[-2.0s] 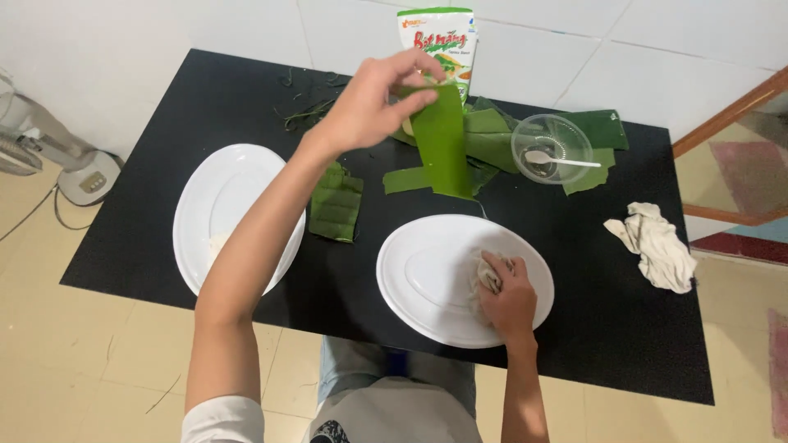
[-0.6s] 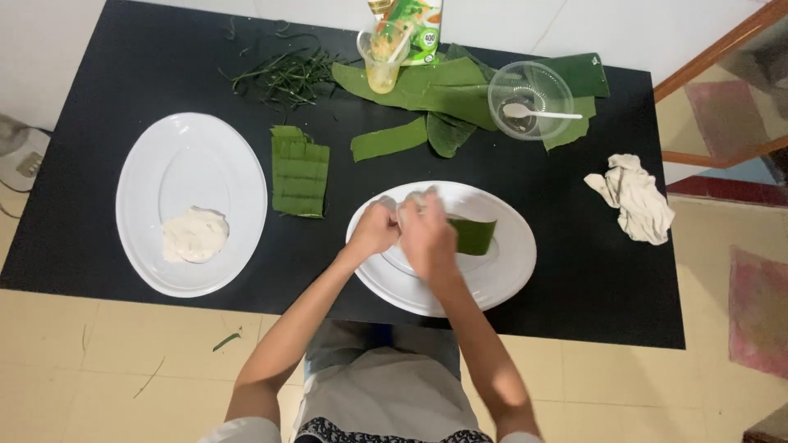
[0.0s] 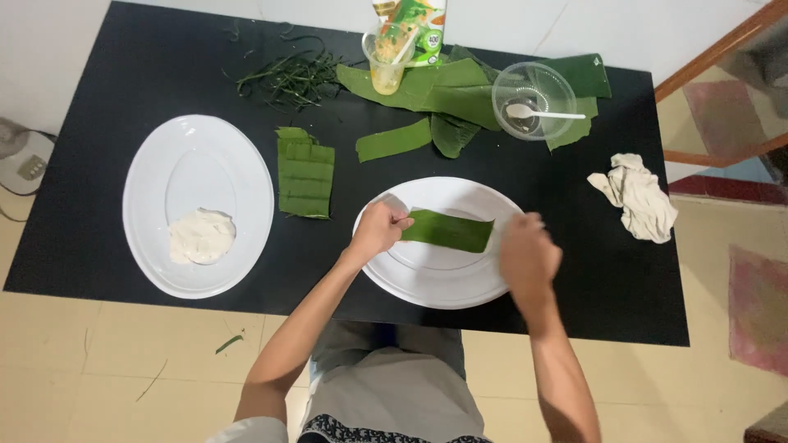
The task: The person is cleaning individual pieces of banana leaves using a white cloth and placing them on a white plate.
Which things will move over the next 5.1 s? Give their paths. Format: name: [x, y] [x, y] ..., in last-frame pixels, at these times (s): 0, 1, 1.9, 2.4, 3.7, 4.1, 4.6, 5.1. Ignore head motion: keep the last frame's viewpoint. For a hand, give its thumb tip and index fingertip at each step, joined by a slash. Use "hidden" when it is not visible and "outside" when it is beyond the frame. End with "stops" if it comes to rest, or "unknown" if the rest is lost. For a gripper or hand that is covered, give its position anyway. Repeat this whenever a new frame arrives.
white wiping cloth: [517, 244] [478, 237] [447, 244] [446, 248] [450, 249] [453, 250] [484, 254] [507, 260]
banana leaf strip: [448, 230] [428, 246] [300, 172] stops
banana leaf strip: [394, 140] [394, 140] [394, 140] [394, 140] [405, 154] [410, 125] [446, 198] [437, 238]
left hand: [407, 224]/[406, 223] [396, 249]/[399, 249] [305, 212]/[303, 213] [274, 227]/[256, 216] [390, 163]/[391, 153] [413, 131]/[412, 109] [464, 214]/[436, 215] [405, 235]/[406, 237]
right hand: [514, 235]/[522, 225] [463, 244]/[466, 232] [446, 252]/[449, 233] [446, 247]/[449, 228] [445, 249]/[455, 233] [449, 244]/[456, 234] [487, 223]/[493, 218] [500, 229]/[521, 214]

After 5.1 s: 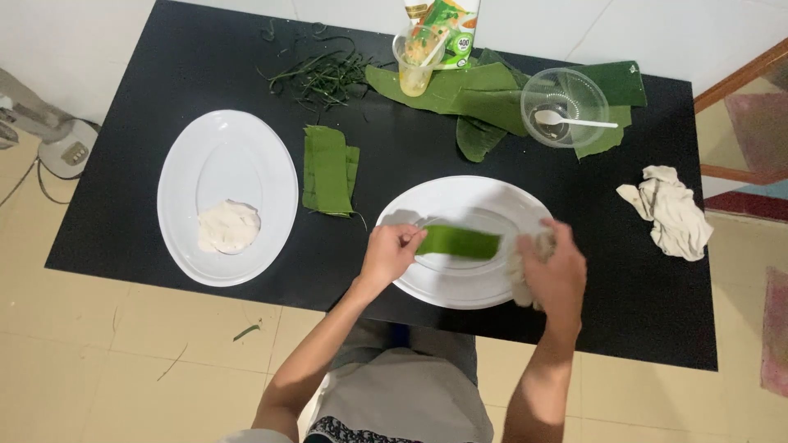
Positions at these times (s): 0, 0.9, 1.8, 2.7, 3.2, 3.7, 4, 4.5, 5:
white wiping cloth: [527, 268] [531, 245] [503, 238] [515, 225] [431, 146] [389, 202] [368, 229] [524, 315] [365, 278]
empty white oval plate: [464, 241] [464, 241] [464, 241] [464, 241] [454, 239] [263, 245] [86, 169] [166, 171] [219, 167]
banana leaf strip: [457, 241] [455, 240] [452, 253] [328, 171] stops
left hand: [424, 237]/[425, 239] [426, 235]/[424, 239] [422, 257]/[415, 263] [329, 214]/[318, 207] [400, 292]/[404, 268] [104, 414]/[104, 379] [58, 287]/[87, 280] [122, 269]/[148, 264] [168, 267]/[195, 261]
right hand: [521, 236]/[545, 222] [525, 240]/[536, 223] [491, 244]/[505, 224] [514, 213]/[523, 202] [434, 137]/[431, 119] [365, 152]/[369, 143] [380, 240]/[366, 227] [539, 322]/[536, 303] [360, 287]/[360, 275]

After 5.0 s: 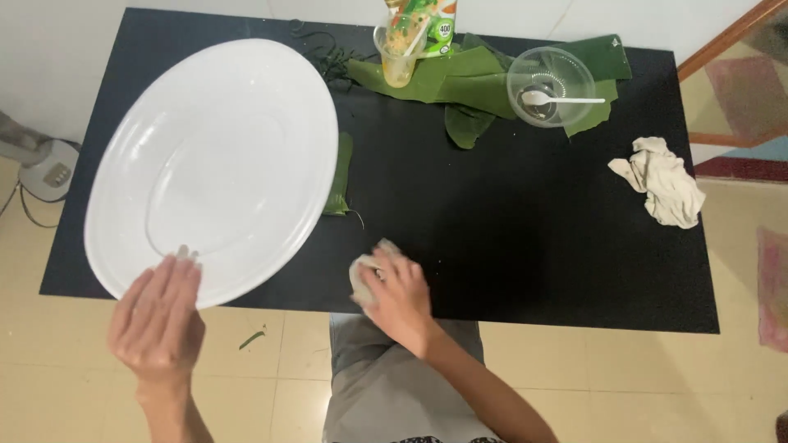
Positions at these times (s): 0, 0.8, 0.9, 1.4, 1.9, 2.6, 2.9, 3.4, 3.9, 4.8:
white wiping cloth: [369, 273] [415, 152] [428, 161] [615, 315] [396, 221] [377, 155] [406, 202] [602, 297] stops
empty white oval plate: [212, 174] [299, 165] [310, 168] [214, 133] [194, 169] [227, 167] [229, 162] [448, 235] [484, 232] [484, 232]
stack of cut banana leaves: [340, 175] [340, 175] [340, 175] [340, 175] [340, 175] [340, 175] [340, 175] [340, 175] [340, 175] [355, 149]
left hand: [170, 279]/[197, 271] [254, 256]/[275, 243] [262, 255]/[284, 240] [187, 245]/[209, 230] [173, 276]/[193, 261] [194, 260]/[213, 245] [198, 261]/[220, 243] [393, 273]/[402, 270] [342, 187]/[315, 187] [355, 153]/[346, 112]
right hand: [364, 283]/[364, 271] [391, 162]/[398, 136] [410, 171]/[413, 144] [615, 314]/[626, 293] [403, 229]/[394, 207] [372, 148]/[356, 127] [398, 202]/[410, 166] [614, 296]/[619, 271] stops

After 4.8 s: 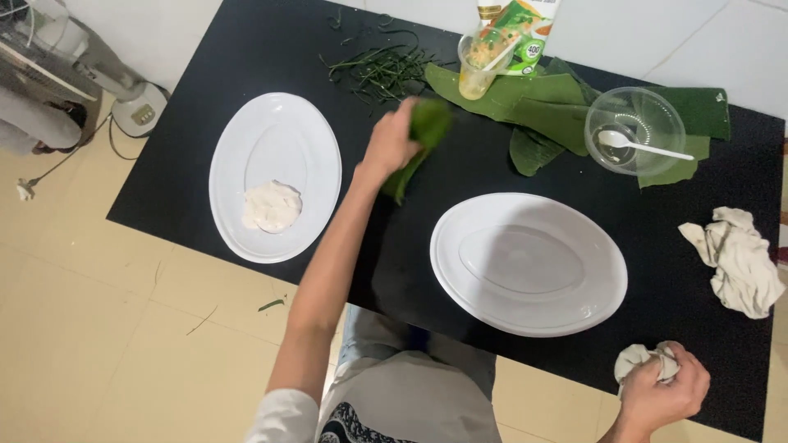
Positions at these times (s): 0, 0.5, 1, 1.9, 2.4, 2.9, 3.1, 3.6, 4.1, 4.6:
white wiping cloth: [642, 365] [640, 366] [378, 270] [360, 141] [312, 166] [234, 335] [320, 324] [402, 193] [246, 132] [206, 126]
white oval plate with dough: [275, 177] [275, 177] [275, 177] [229, 159] [102, 100] [196, 107] [273, 138] [307, 194] [341, 216] [336, 208]
stack of cut banana leaves: [416, 148] [458, 146] stops
left hand: [416, 152]/[417, 109] [467, 128]/[490, 78] [213, 247]/[198, 251] [189, 228]/[185, 217] [72, 203]/[75, 189] [152, 196]/[147, 181] [227, 214]/[224, 201] [287, 263]/[280, 254] [303, 281]/[306, 270] [290, 273]/[274, 262]
right hand: [660, 364]/[669, 344] [666, 366]/[670, 347] [388, 279]/[382, 243] [351, 138]/[360, 109] [297, 167]/[302, 143] [217, 322]/[208, 325] [294, 326]/[301, 315] [419, 158]/[421, 182] [241, 85]/[257, 105] [283, 142]/[286, 99]

